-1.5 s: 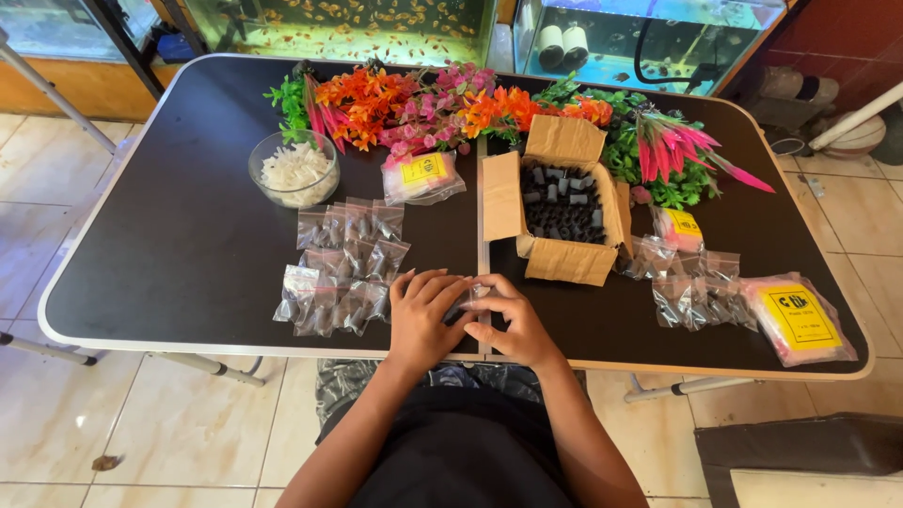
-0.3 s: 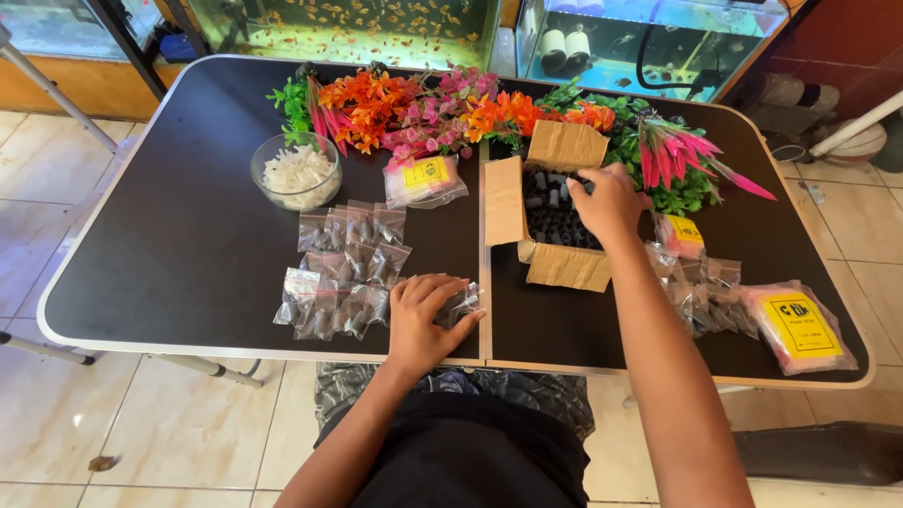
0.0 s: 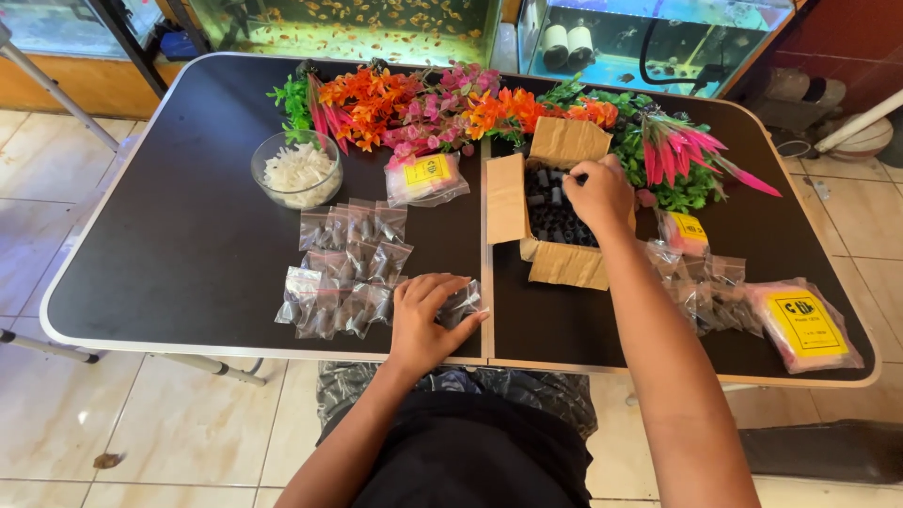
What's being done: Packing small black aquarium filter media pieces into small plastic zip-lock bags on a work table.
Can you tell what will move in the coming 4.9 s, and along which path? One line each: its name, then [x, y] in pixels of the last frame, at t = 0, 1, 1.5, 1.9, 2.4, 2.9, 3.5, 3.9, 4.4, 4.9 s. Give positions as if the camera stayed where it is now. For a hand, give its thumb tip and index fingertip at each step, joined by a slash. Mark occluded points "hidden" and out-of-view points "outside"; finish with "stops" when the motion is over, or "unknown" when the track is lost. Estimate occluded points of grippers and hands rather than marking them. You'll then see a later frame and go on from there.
small clear zip-lock bag: [463, 299] [467, 305] [467, 309] [466, 311] [469, 310] [468, 308] [467, 305] [466, 305] [468, 318] [469, 315]
black filter media piece: [578, 179] [484, 295] [469, 307] [465, 312] [465, 313] [462, 312] [459, 309] [459, 309] [465, 328] [466, 325]
left hand: [480, 317]/[468, 284] [484, 322]/[473, 284] [485, 323]/[479, 289] [484, 325]/[480, 292] [482, 325]/[478, 295] [481, 324]/[477, 292] [480, 325]/[474, 283] [480, 327]/[475, 286] [476, 306]/[480, 303] [471, 301]/[476, 301]
right hand: [565, 181]/[570, 178] [497, 292]/[497, 289] [483, 304]/[482, 304] [481, 308]/[481, 309] [486, 302]/[471, 309] [477, 312]/[471, 315] [484, 300]/[475, 306] [481, 304]/[482, 301] [478, 311]/[488, 289] [486, 310]/[495, 289]

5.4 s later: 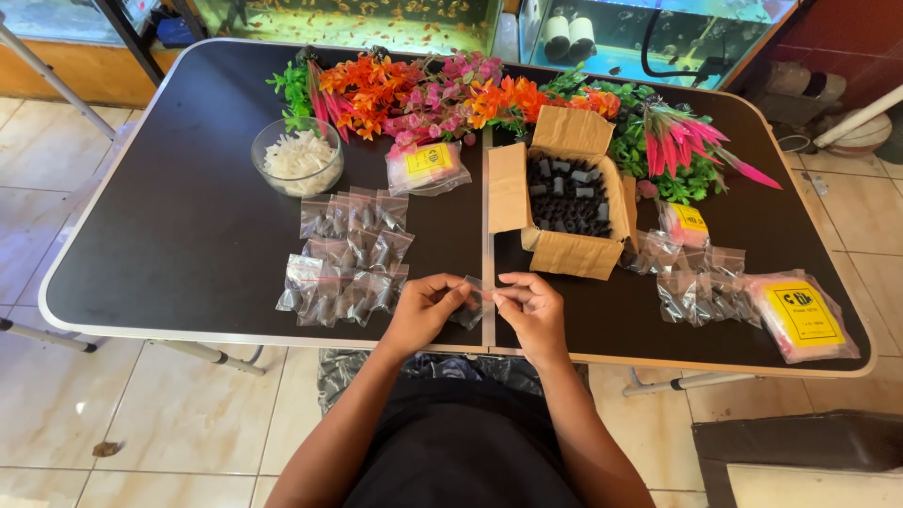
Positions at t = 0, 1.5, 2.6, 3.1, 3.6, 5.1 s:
small clear zip-lock bag: [471, 303] [465, 285] [654, 287] [668, 284] [664, 290] [664, 290]
black filter media piece: [467, 313] [462, 296] [651, 298] [665, 295] stops
left hand: [467, 286]/[475, 289] [449, 268]/[465, 270] [463, 288]/[461, 267] [466, 283]/[467, 269] [436, 217]/[437, 212] [421, 199]/[419, 184]
right hand: [494, 299]/[497, 278] [463, 318]/[485, 265] [649, 310]/[673, 289] [667, 304]/[673, 293] [505, 289]/[505, 281] [506, 293]/[507, 282]

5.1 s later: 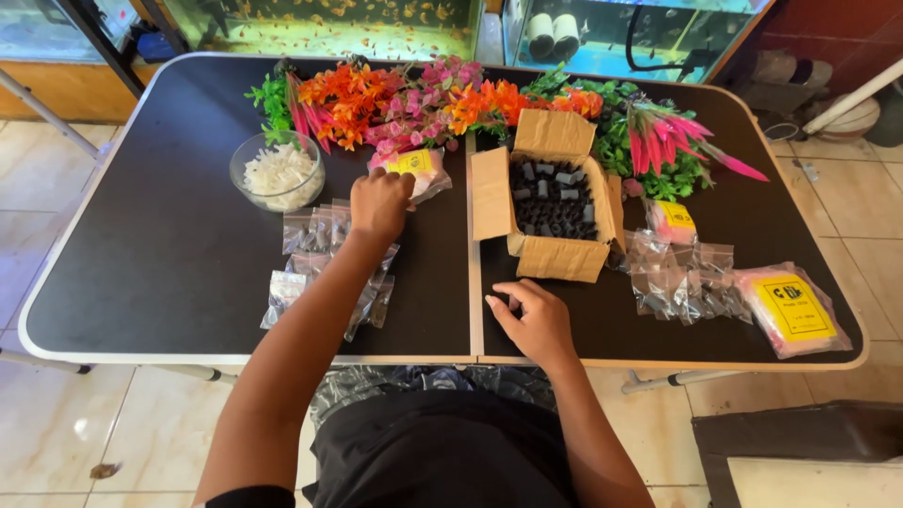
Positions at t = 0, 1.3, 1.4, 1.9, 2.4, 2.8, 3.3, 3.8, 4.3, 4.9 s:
small clear zip-lock bag: hidden hidden hidden [401, 194] [462, 276] [393, 273] [413, 293] stops
small clear zip-lock bag: hidden hidden hidden hidden [472, 273] [432, 237] [411, 214] [399, 199] stops
left hand: [406, 207]/[402, 193] [398, 199]/[398, 198] [403, 201]/[399, 195] [392, 183]/[384, 184] [456, 265]/[458, 256] [372, 272]/[373, 270] [397, 292]/[399, 289] [403, 291]/[404, 288] [405, 293]/[407, 290] [409, 295]/[409, 292]
right hand: [493, 300]/[494, 289] [493, 299]/[493, 288] [493, 300]/[494, 289] [493, 300]/[494, 288] [475, 284]/[479, 274] [444, 241]/[448, 238] [429, 209]/[422, 212] [417, 202]/[426, 207] [417, 212]/[426, 214] [423, 192]/[425, 192]

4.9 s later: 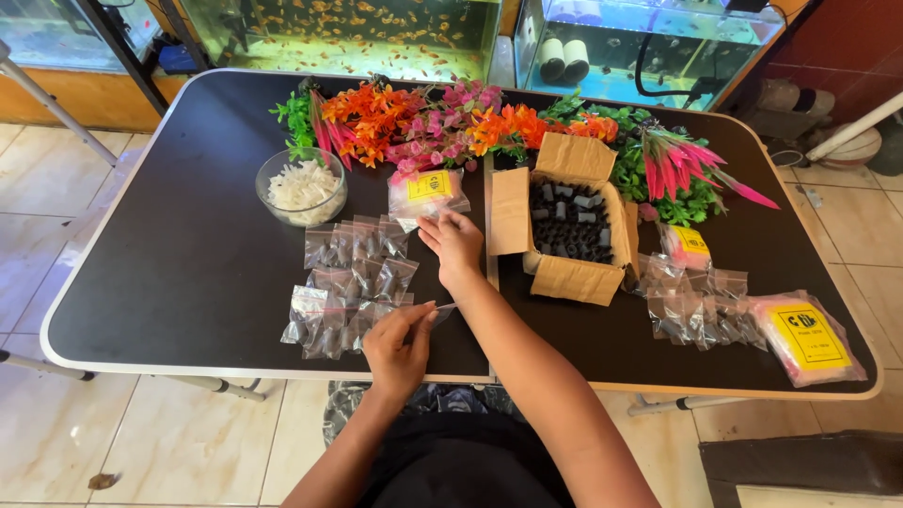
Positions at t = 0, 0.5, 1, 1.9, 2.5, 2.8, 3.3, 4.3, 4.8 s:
small clear zip-lock bag: [440, 312] [441, 311] [472, 311] [469, 301] [486, 303] [482, 295] [494, 299] [491, 300] [488, 304]
left hand: [433, 311]/[434, 307] [433, 310]/[434, 306] [466, 315]/[469, 309] [490, 324]/[477, 315] [477, 319]/[480, 310] [477, 324]/[478, 316] [478, 324]/[481, 319] [479, 320]/[477, 329] [482, 327]/[474, 335]
right hand: [443, 209]/[444, 209] [451, 249]/[457, 229] [483, 314]/[476, 303] [483, 329]/[482, 330] [478, 323]/[480, 326] [485, 319]/[483, 322] [487, 330]/[489, 332] [491, 328]/[498, 341] [498, 326]/[506, 337]

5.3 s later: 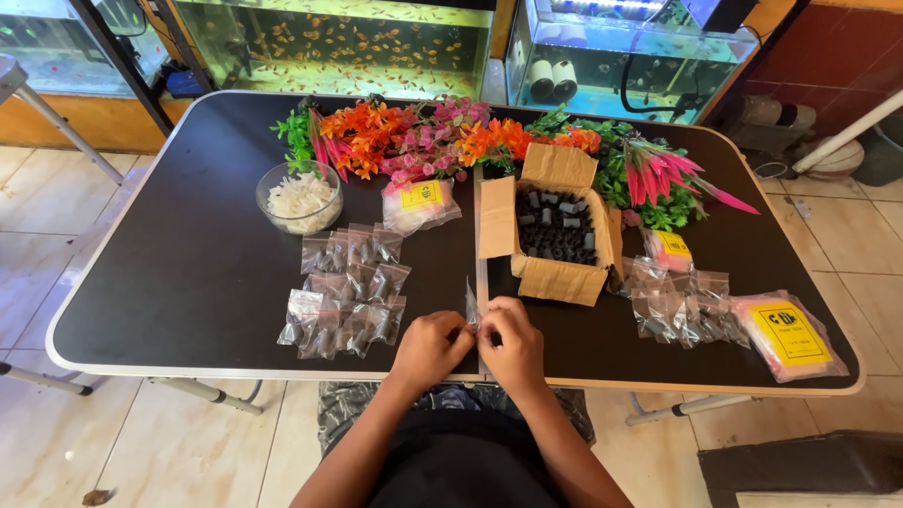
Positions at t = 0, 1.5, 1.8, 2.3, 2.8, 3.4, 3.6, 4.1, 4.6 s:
small clear zip-lock bag: [473, 305] [468, 314] [465, 310] [471, 316] [470, 322] [466, 323] [467, 320] [469, 318] [473, 329]
black filter media piece: hidden hidden hidden hidden hidden hidden [529, 218] [543, 201] [486, 324]
left hand: [470, 328]/[463, 337] [450, 312]/[439, 278] [446, 307]/[444, 292] [488, 347]/[468, 285] [476, 342]/[475, 306] [481, 337]/[471, 304] [485, 339]/[471, 301] [484, 339]/[468, 299] [486, 347]/[473, 306]
right hand: [485, 322]/[487, 331] [471, 323]/[462, 313] [476, 319]/[473, 318] [472, 319]/[472, 328] [466, 327]/[469, 337] [549, 230]/[548, 223] [530, 225]/[526, 217] [531, 204]/[542, 199] [489, 326]/[486, 305]

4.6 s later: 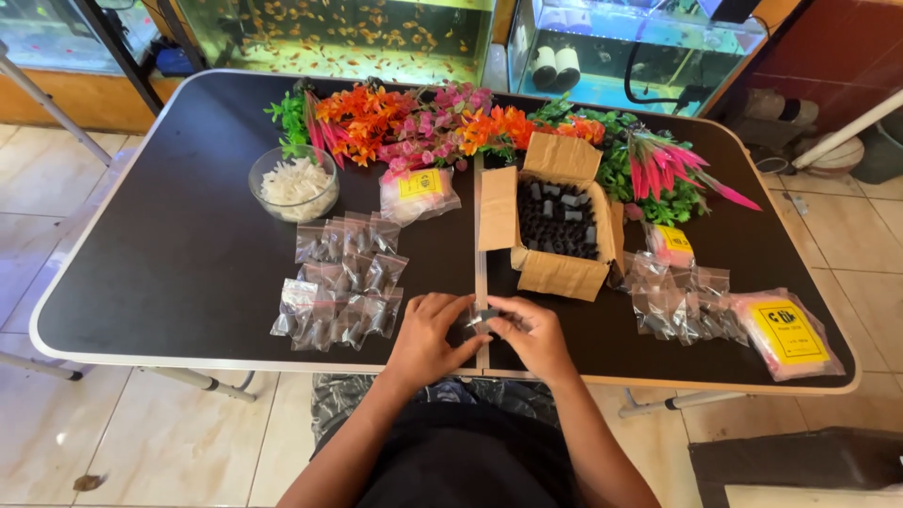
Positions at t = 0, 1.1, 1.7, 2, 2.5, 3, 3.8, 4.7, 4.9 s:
black filter media piece: [485, 317] [476, 330] [467, 331] [460, 330] [458, 323] [454, 320] [452, 310] [458, 321] [455, 320]
left hand: [486, 340]/[473, 299] [476, 352]/[480, 303] [476, 349]/[479, 305] [475, 345]/[475, 304] [474, 348]/[475, 297] [472, 338]/[469, 296] [470, 330]/[460, 293] [477, 335]/[472, 308] [482, 341]/[478, 307]
right hand: [489, 320]/[487, 298] [488, 321]/[489, 313] [479, 331]/[480, 323] [476, 338]/[468, 335] [484, 322]/[478, 328] [488, 317]/[483, 326] [499, 309]/[490, 319] [496, 306]/[487, 302] [490, 307]/[486, 296]

